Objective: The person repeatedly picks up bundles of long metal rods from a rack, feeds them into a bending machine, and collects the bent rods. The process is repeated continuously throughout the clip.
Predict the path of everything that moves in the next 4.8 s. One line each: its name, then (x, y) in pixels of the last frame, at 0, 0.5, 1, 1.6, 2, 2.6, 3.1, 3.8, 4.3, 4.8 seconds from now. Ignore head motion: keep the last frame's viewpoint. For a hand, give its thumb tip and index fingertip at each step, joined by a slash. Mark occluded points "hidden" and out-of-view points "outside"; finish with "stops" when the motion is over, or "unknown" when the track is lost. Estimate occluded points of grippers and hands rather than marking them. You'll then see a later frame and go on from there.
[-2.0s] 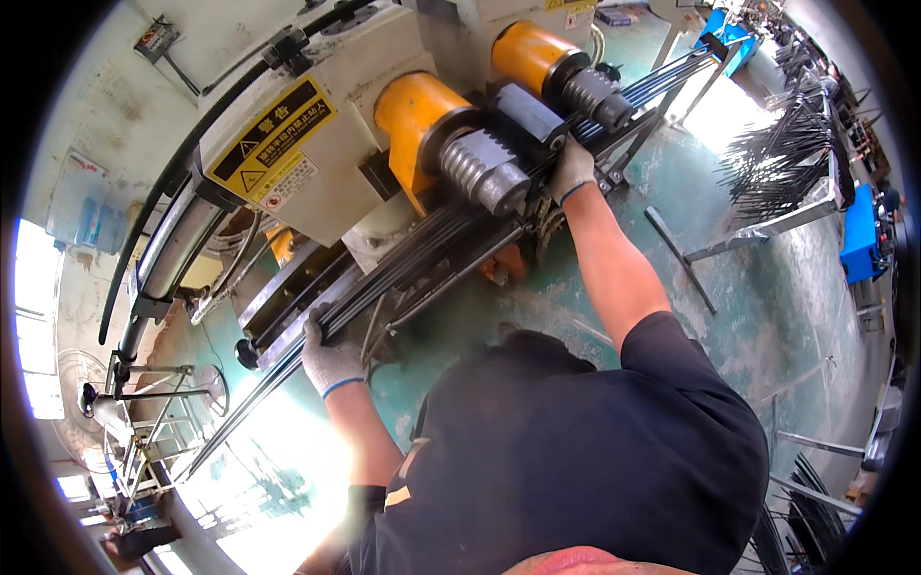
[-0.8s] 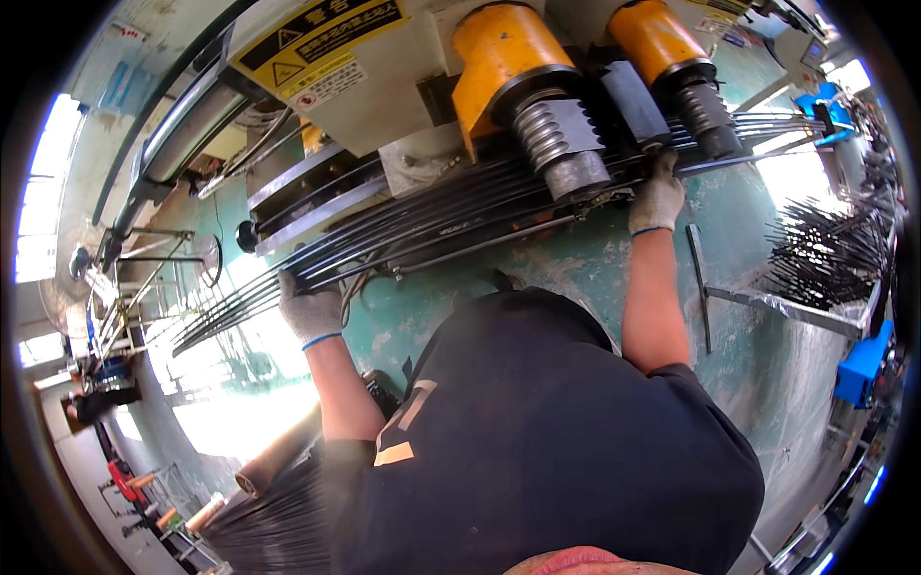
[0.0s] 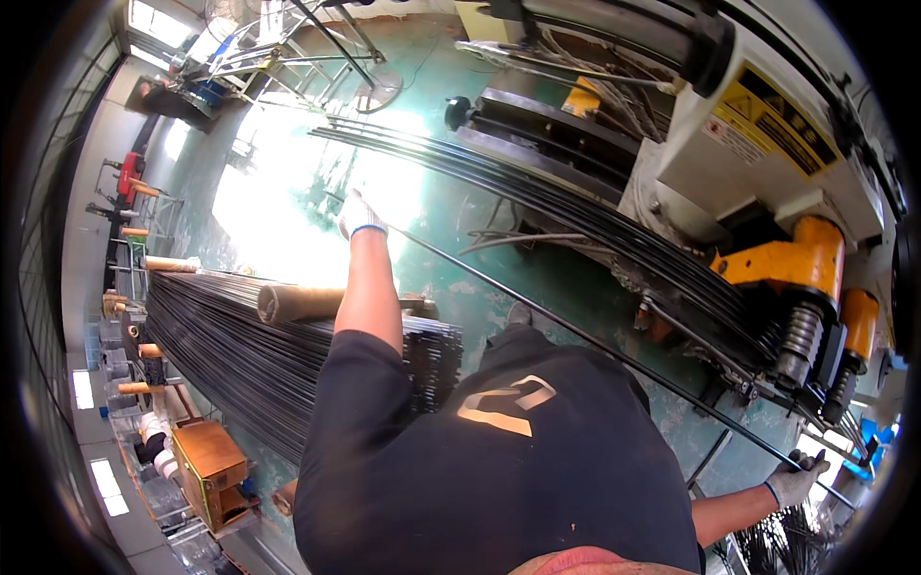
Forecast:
bundle of black metal rods: (633, 240) (633, 240) (569, 206) (569, 211) (571, 213) (597, 229) (771, 330) stops
single black metal rod: (590, 338) (570, 329) (607, 355) (633, 372) (647, 363) (635, 364) (686, 379) (453, 407) (447, 403) (403, 402)
left hand: (350, 189)/(357, 198) (299, 126)/(305, 135) (327, 131)/(338, 127) (333, 122)/(342, 115) (338, 129)/(342, 118) (323, 132)/(335, 126) (573, 306)/(584, 273) (352, 368)/(359, 365) (382, 364)/(389, 363) (310, 378)/(315, 371)
right hand: (827, 458)/(824, 447) (808, 489)/(807, 476) (819, 451)/(815, 444) (815, 443)/(815, 438) (814, 448)/(815, 441) (819, 433)/(826, 425) (754, 170)/(741, 162) (674, 427)/(674, 423) (636, 434)/(637, 426) (501, 440)/(493, 417)

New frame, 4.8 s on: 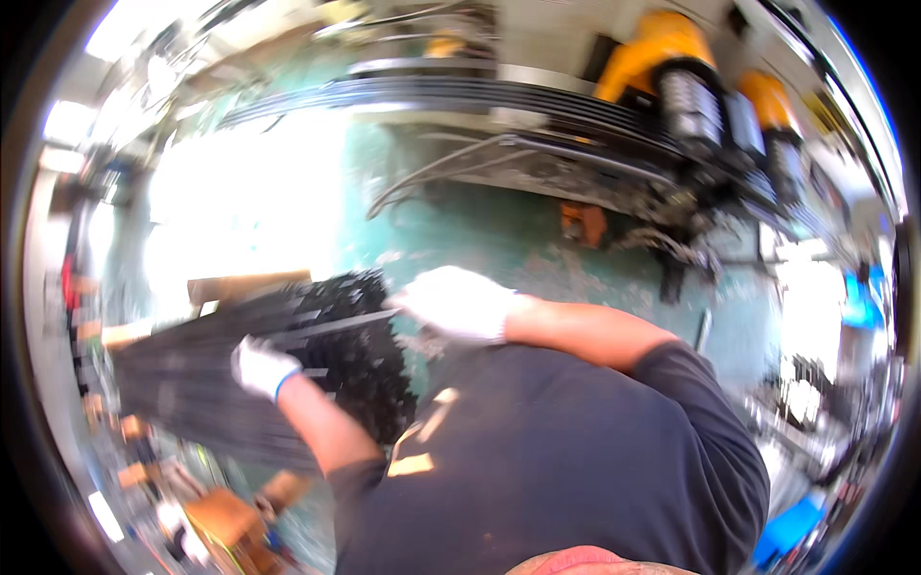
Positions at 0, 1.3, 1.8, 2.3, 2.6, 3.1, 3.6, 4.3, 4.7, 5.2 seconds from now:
bundle of black metal rods: (590, 111) (590, 111) (590, 111) (590, 111) (590, 111) (638, 135) (647, 136) stops
left hand: (244, 346)/(246, 336) (567, 218)/(567, 211) (527, 243)/(529, 237) (534, 209)/(535, 203) (472, 142)/(474, 146) (392, 67)/(420, 61) outside unknown
right hand: (425, 326)/(408, 303) (658, 278)/(651, 282) (613, 330)/(614, 335) (644, 294)/(646, 296) (683, 230)/(686, 226) (743, 161)/(732, 156) (745, 155)/(742, 152) (735, 150)/(737, 145) (726, 166)/(735, 143) (718, 164)/(728, 143)

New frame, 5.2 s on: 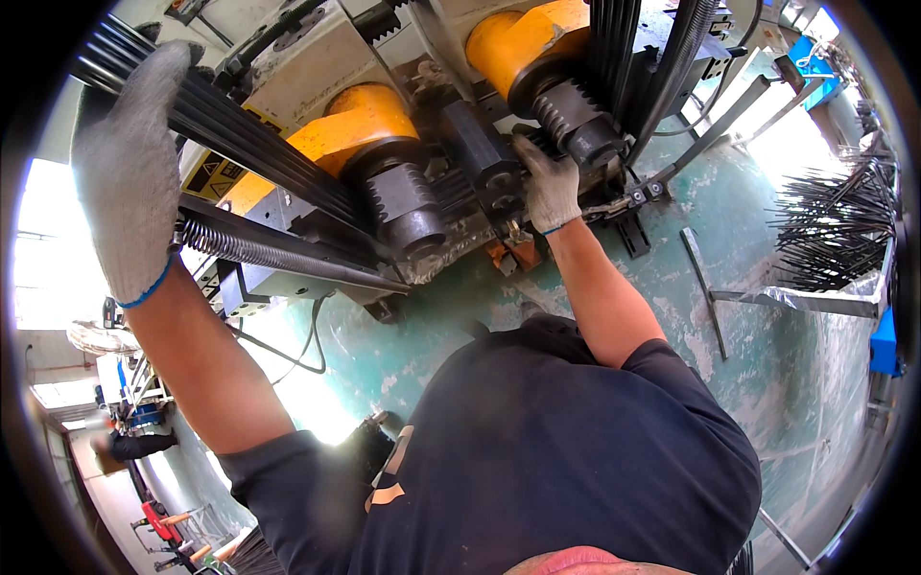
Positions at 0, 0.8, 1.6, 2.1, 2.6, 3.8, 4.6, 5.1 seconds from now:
bundle of black metal rods: (458, 194) (460, 185) (461, 194) (459, 196) (458, 213) outside outside hidden
left hand: (176, 68)/(174, 60) (144, 70)/(173, 35) (137, 190)/(156, 153) (130, 201)/(147, 155) (137, 148)/(130, 121) outside outside outside
right hand: (525, 168)/(514, 141) (518, 143)/(520, 133) (514, 162)/(519, 145) (525, 175)/(512, 150) (522, 185)/(514, 153) outside outside (345, 547)/(318, 528)

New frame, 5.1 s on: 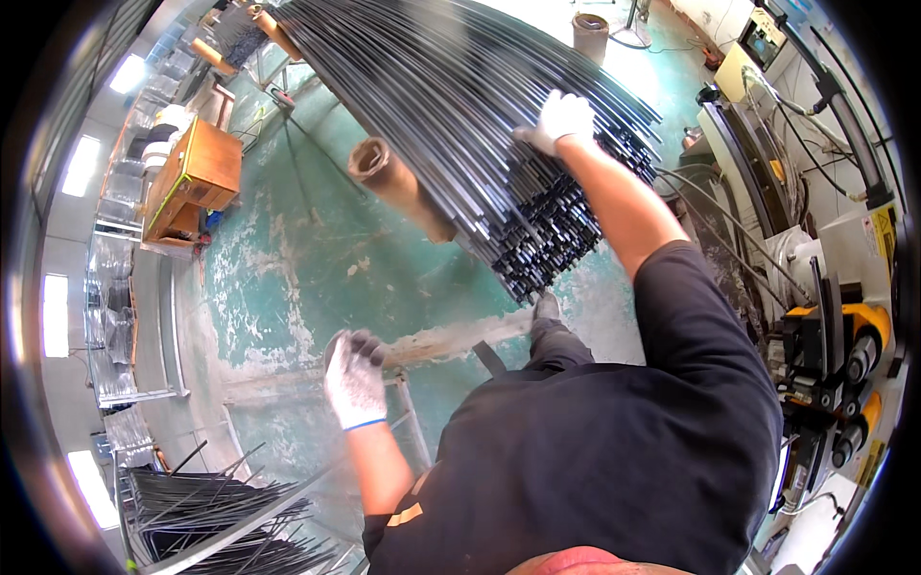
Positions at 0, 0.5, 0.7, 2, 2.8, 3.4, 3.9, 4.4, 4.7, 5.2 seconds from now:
bundle of black metal rods: hidden hidden hidden (689, 340) (815, 345) (828, 319) (819, 314) stops
left hand: (340, 340)/(345, 336) (401, 259)/(403, 252) (421, 235)/(425, 231) (575, 88)/(583, 93) (781, 123)/(782, 133) (798, 161)/(799, 171) (800, 174)/(804, 188) (793, 175)/(796, 184) (792, 156)/(799, 170) (814, 208)/(815, 218)
right hand: (525, 126)/(564, 100) (524, 124)/(540, 118) (526, 123)/(556, 120) (714, 504)/(716, 504) (805, 454)/(805, 445) (824, 429)/(821, 425) (807, 413)/(816, 414) (822, 412)/(819, 406) (824, 429)/(817, 417) (790, 425)/(795, 433)

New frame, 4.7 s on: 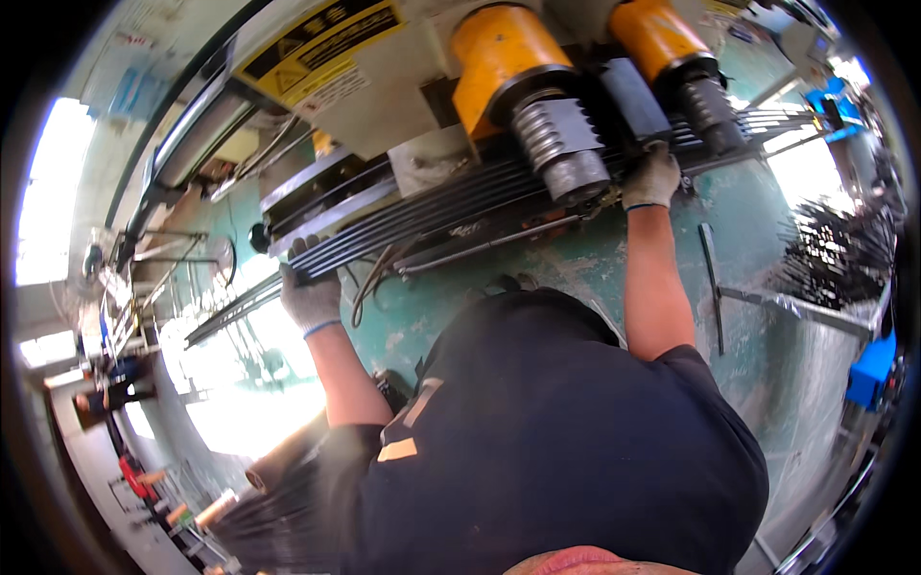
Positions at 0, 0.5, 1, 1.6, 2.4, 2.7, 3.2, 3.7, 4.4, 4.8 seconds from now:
bundle of black metal rods: (482, 191) (484, 193) (398, 223) (312, 270) (482, 195) (482, 195) (482, 195) (482, 195) (579, 139) (596, 146)
left hand: (282, 266)/(294, 243) (332, 241)/(346, 225) (240, 314)/(250, 291) (195, 334)/(197, 326) (269, 336)/(287, 329) (425, 312)/(421, 303) (409, 308)/(412, 298) (343, 300)/(356, 291) (144, 280)/(159, 247) (107, 94)/(132, 66)
right hand: (662, 128)/(640, 138) (643, 182)/(655, 162) (632, 223)/(635, 224) (598, 298)/(594, 311) (568, 262)/(572, 268) (605, 250)/(608, 245) (607, 288)/(609, 294) (645, 184)/(647, 174) (647, 114)/(638, 109) (637, 106)/(644, 98)

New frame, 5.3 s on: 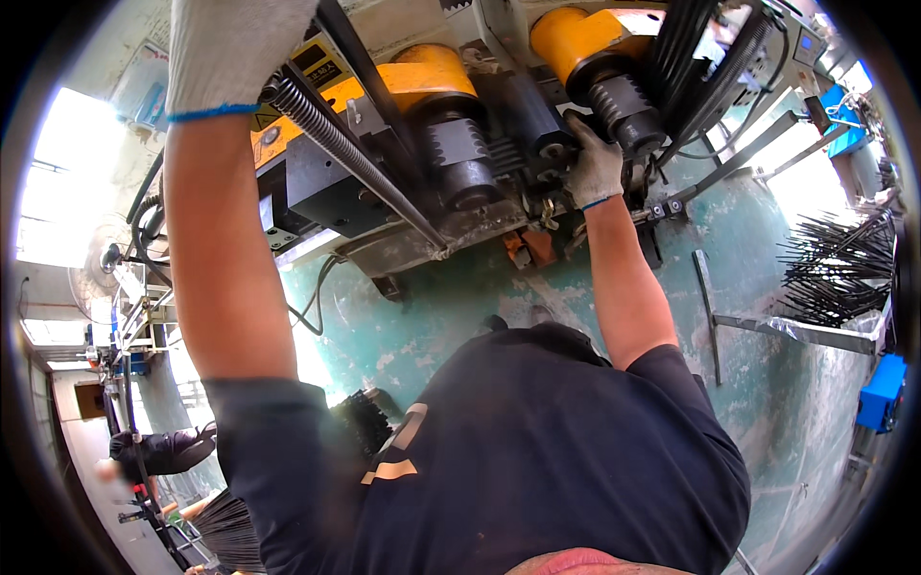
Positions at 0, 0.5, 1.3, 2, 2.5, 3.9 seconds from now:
bundle of black metal rods: (507, 157) (506, 157) (506, 157) (510, 169) (509, 167) (487, 497)
right hand: (567, 125)/(570, 117) (568, 125)/(570, 114) (566, 128)/(568, 116) (558, 147)/(560, 128) (563, 153)/(557, 133) (452, 324)/(433, 307)

